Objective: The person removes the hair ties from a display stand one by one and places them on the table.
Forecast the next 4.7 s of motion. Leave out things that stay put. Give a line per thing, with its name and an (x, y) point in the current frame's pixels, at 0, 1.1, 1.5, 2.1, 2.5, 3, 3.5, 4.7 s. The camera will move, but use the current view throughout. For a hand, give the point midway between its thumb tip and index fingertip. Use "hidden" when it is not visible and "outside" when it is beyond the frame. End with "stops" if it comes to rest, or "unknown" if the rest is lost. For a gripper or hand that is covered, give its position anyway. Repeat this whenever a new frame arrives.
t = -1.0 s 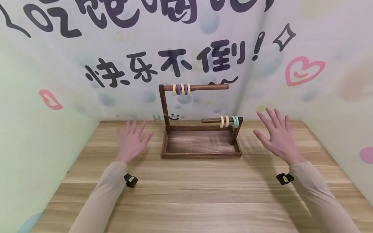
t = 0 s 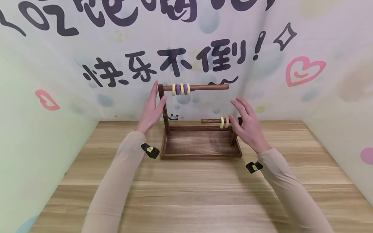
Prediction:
pale yellow hair tie: (188, 89) (188, 89) (188, 89) (188, 89) (189, 88) (189, 88) (189, 88) (204, 86)
right hand: (230, 108) (196, 96) (187, 88) (187, 87) (186, 86) (186, 87) (187, 88) (201, 86)

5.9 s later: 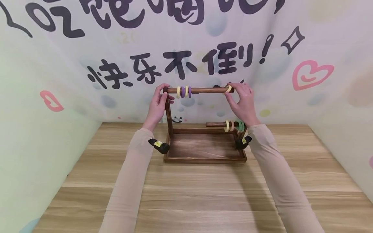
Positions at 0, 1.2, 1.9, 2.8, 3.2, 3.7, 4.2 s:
pale yellow hair tie: (228, 89) (239, 94) (235, 105) (222, 126) (215, 134) (204, 144) (193, 153)
right hand: (226, 88) (238, 93) (234, 104) (222, 125) (214, 134) (204, 144) (192, 154)

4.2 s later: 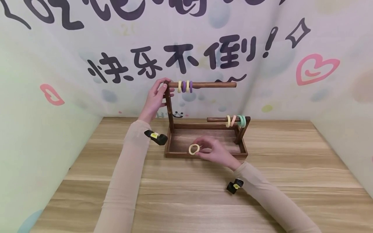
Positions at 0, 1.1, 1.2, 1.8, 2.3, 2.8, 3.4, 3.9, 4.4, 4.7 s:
pale yellow hair tie: (194, 149) (181, 165) (181, 165) (184, 167) (184, 167) (177, 166) stops
right hand: (193, 150) (180, 164) (180, 164) (180, 163) (183, 166) (176, 165) (173, 164) (177, 157) (185, 151) (188, 146)

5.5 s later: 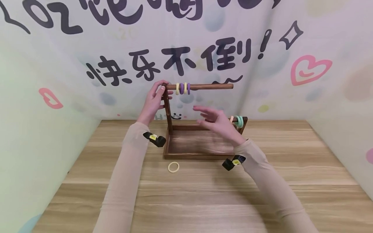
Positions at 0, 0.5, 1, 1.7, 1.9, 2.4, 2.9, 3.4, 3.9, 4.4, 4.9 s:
purple hair tie: (189, 88) (189, 88) (189, 88) (189, 88) (189, 88) (189, 87) (191, 86) (202, 85) (214, 84) (224, 84) (236, 86)
right hand: (195, 115) (199, 98) (194, 85) (189, 83) (187, 85) (187, 86) (189, 85) (200, 83) (212, 82) (223, 83) (236, 83)

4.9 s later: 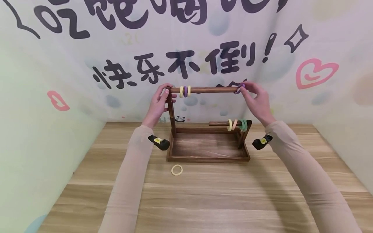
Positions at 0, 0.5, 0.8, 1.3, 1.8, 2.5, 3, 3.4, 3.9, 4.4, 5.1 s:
purple hair tie: (240, 89) (243, 93) (244, 98) (239, 104) (227, 114) (211, 129) (203, 141) (197, 152) (191, 161) (188, 165) (188, 168)
right hand: (240, 86) (244, 91) (245, 96) (241, 102) (229, 113) (213, 128) (205, 140) (197, 151) (191, 161) (187, 165) (190, 166)

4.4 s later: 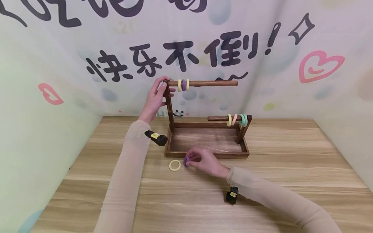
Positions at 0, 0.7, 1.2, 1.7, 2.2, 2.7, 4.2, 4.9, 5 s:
right hand: (185, 161) (188, 163) (188, 162) (190, 153) (196, 142) (199, 131) (203, 88) (187, 82) (185, 82)

